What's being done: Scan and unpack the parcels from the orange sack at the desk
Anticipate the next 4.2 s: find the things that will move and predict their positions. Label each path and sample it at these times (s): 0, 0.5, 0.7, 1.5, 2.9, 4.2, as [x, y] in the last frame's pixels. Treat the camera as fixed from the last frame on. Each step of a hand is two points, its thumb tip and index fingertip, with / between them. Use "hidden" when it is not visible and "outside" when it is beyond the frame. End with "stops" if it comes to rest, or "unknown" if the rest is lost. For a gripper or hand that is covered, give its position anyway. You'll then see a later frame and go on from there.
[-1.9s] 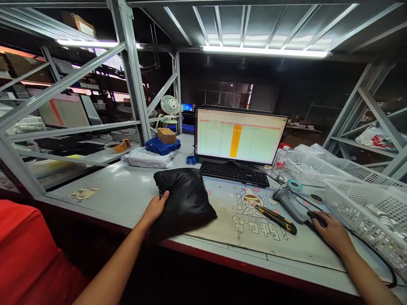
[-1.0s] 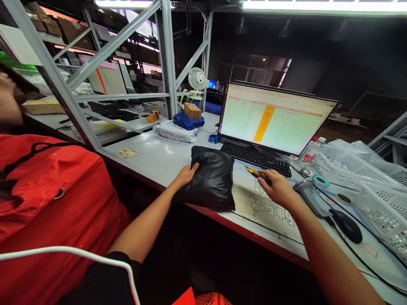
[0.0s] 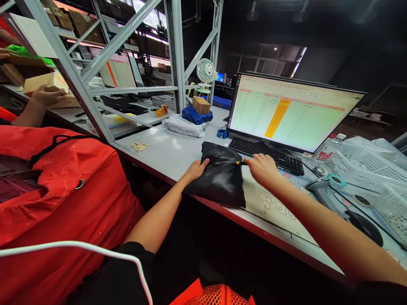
black plastic mailer bag: [220, 175] [221, 176] [216, 176] [216, 174] [211, 185] [191, 206]
yellow and black utility knife: [242, 163] [265, 175] [275, 181] stops
white and yellow printed pouch: hidden hidden hidden hidden [215, 166] [209, 178]
left hand: [211, 159]/[200, 169] [211, 159]/[203, 170] [211, 159]/[201, 170] [210, 158]/[201, 169] [203, 150]/[206, 151] [200, 177]/[202, 156]
right hand: [254, 163]/[249, 164] [250, 167]/[251, 163] [221, 167]/[222, 164] [215, 174]/[219, 170] [221, 193]/[220, 190] [207, 223]/[206, 213]

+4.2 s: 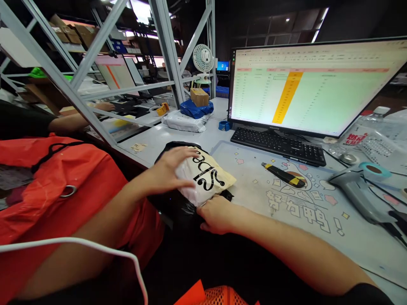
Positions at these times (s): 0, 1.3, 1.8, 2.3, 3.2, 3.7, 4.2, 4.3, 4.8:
black plastic mailer bag: [184, 208] hidden hidden [289, 264] outside hidden hidden hidden hidden
white and yellow printed pouch: hidden hidden [240, 156] [219, 183] [213, 172] [207, 168] [207, 169] [207, 169] [206, 165]

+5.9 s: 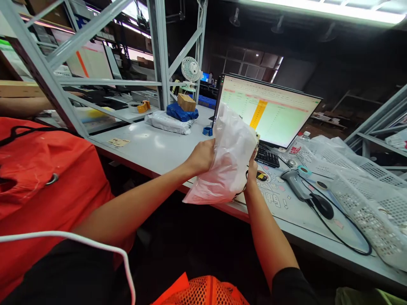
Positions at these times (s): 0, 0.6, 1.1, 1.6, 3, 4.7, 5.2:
white and yellow printed pouch: [228, 159] [231, 172] [233, 181] [234, 182] [215, 189] [195, 167] [195, 167]
white and yellow printed pouch: hidden [171, 137] [177, 157] [177, 157] [177, 157] hidden [244, 124]
gray barcode scanner: [295, 184] [295, 184] [295, 184] [294, 180] [264, 165] [282, 181] [282, 182]
left hand: [229, 156]/[220, 156] [160, 122]/[164, 129] [226, 169]/[226, 158] [233, 218]/[238, 189] [244, 195]/[239, 181] unknown

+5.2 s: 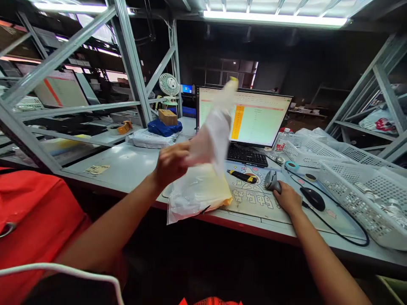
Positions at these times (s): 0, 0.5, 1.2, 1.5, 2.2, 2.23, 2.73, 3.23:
white and yellow printed pouch: [198, 191] [198, 191] [198, 191] [198, 191] [198, 191] [198, 191] [185, 209] [190, 212]
white and yellow printed pouch: [213, 136] [211, 184] [218, 195] [220, 196] [215, 192] [211, 189] [200, 182] [199, 186]
gray barcode scanner: [272, 181] [272, 183] [271, 167] [242, 172] [255, 171] [263, 171] [275, 172] [283, 183]
left hand: [192, 158]/[188, 157] [190, 166]/[200, 165] [215, 184]/[221, 175] [217, 185]/[222, 177] [211, 174]/[212, 162] [208, 170]/[207, 157] [187, 166]/[180, 161] [186, 164]/[181, 165]
right hand: [275, 189]/[278, 182] [274, 190]/[278, 182] [270, 176]/[274, 175] [247, 180]/[246, 178] [257, 177]/[259, 175] [260, 177]/[262, 175] [273, 170]/[278, 170] [241, 163]/[245, 159]

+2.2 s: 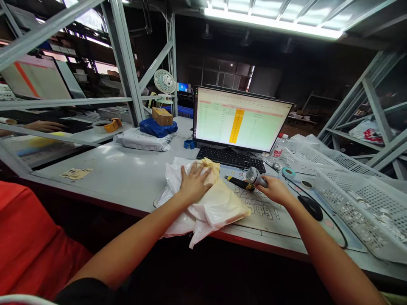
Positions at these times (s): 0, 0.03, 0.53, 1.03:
white and yellow printed pouch: [173, 191] [173, 191] [179, 222] [183, 228]
white and yellow printed pouch: [213, 202] [209, 198] [196, 189] [195, 195]
gray barcode scanner: [255, 178] [263, 178] [274, 179] [282, 190]
left hand: [209, 181]/[210, 168] [207, 177]/[205, 163] [183, 171]/[175, 165] [182, 170]/[177, 170]
right hand: [257, 185]/[259, 183] [261, 185]/[262, 183] [272, 177]/[277, 177] [239, 169]/[243, 164]

